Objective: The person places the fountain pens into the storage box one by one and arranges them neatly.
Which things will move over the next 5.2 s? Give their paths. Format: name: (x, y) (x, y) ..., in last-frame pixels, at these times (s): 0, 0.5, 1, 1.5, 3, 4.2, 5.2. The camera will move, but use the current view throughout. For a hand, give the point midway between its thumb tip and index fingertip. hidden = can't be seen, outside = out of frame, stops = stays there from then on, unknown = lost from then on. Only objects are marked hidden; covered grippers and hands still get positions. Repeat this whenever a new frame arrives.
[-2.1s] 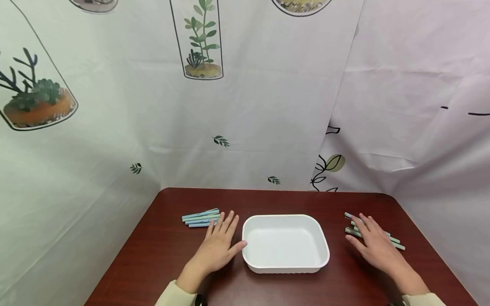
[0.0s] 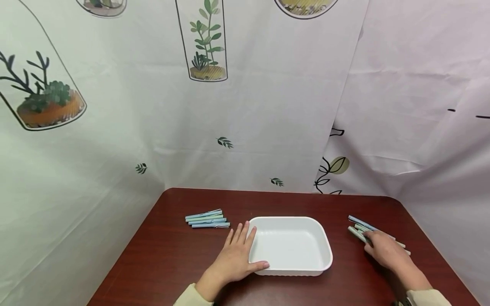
green fountain pen: (369, 243) (364, 238) (354, 234) (341, 235) (294, 238) (270, 242) (261, 245)
right hand: (365, 243) (361, 236) (351, 229) (338, 227) (290, 231) (266, 239) (258, 245)

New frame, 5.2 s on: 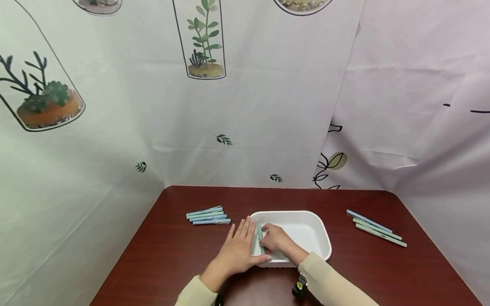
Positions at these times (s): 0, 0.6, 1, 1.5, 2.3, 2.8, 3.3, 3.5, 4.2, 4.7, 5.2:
right hand: (258, 240) (260, 240) (263, 237) (285, 229) (328, 217) (349, 220) (362, 226) (365, 228) (373, 234) (374, 237) (371, 232)

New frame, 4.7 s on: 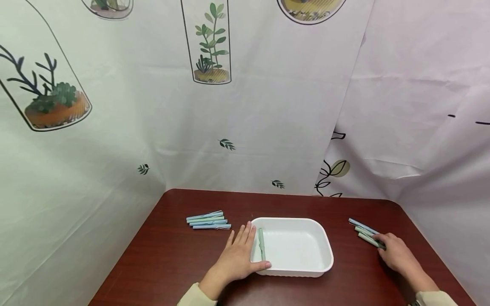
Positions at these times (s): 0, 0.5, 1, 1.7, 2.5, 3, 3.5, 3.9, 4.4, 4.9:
green fountain pen: (383, 247) (380, 244) (368, 234) (347, 233) (321, 235) (306, 238) (296, 241) (289, 241) (280, 244) (274, 245)
right hand: (377, 246) (374, 241) (362, 229) (342, 225) (316, 229) (301, 232) (289, 234) (282, 237) (275, 242) (268, 246)

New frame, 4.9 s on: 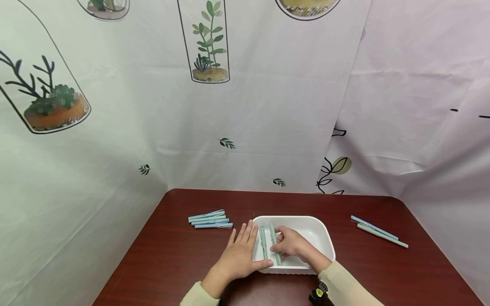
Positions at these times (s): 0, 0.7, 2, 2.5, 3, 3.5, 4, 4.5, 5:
right hand: (270, 245) (268, 247) (289, 231) (316, 222) (337, 227) (357, 230) (369, 233) (374, 236) (377, 237)

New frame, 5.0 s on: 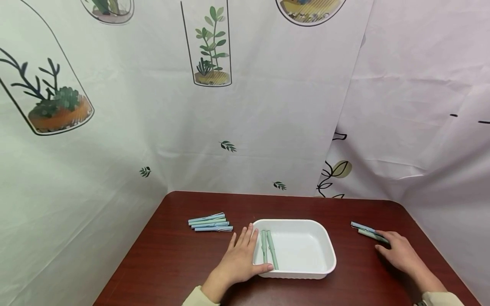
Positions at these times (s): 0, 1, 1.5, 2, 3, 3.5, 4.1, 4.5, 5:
green fountain pen: (384, 241) (379, 242) (376, 239) (369, 238) (341, 238) (325, 237) (311, 239) (305, 240) (296, 242)
right hand: (378, 241) (375, 240) (374, 235) (368, 233) (338, 231) (321, 229) (308, 231) (302, 234) (292, 237)

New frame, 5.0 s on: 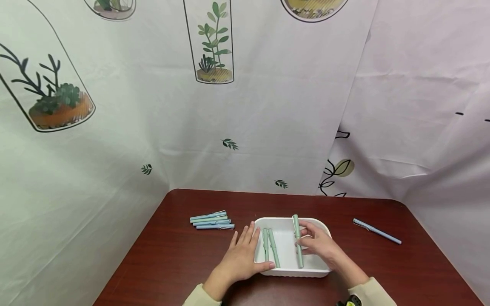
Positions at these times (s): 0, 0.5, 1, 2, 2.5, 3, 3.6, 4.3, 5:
green fountain pen: (298, 241) (292, 243) (288, 245) (282, 247) stops
right hand: (294, 235) (289, 239) (284, 240) (278, 247) (279, 247) (281, 248) (283, 248) (299, 233) (327, 224)

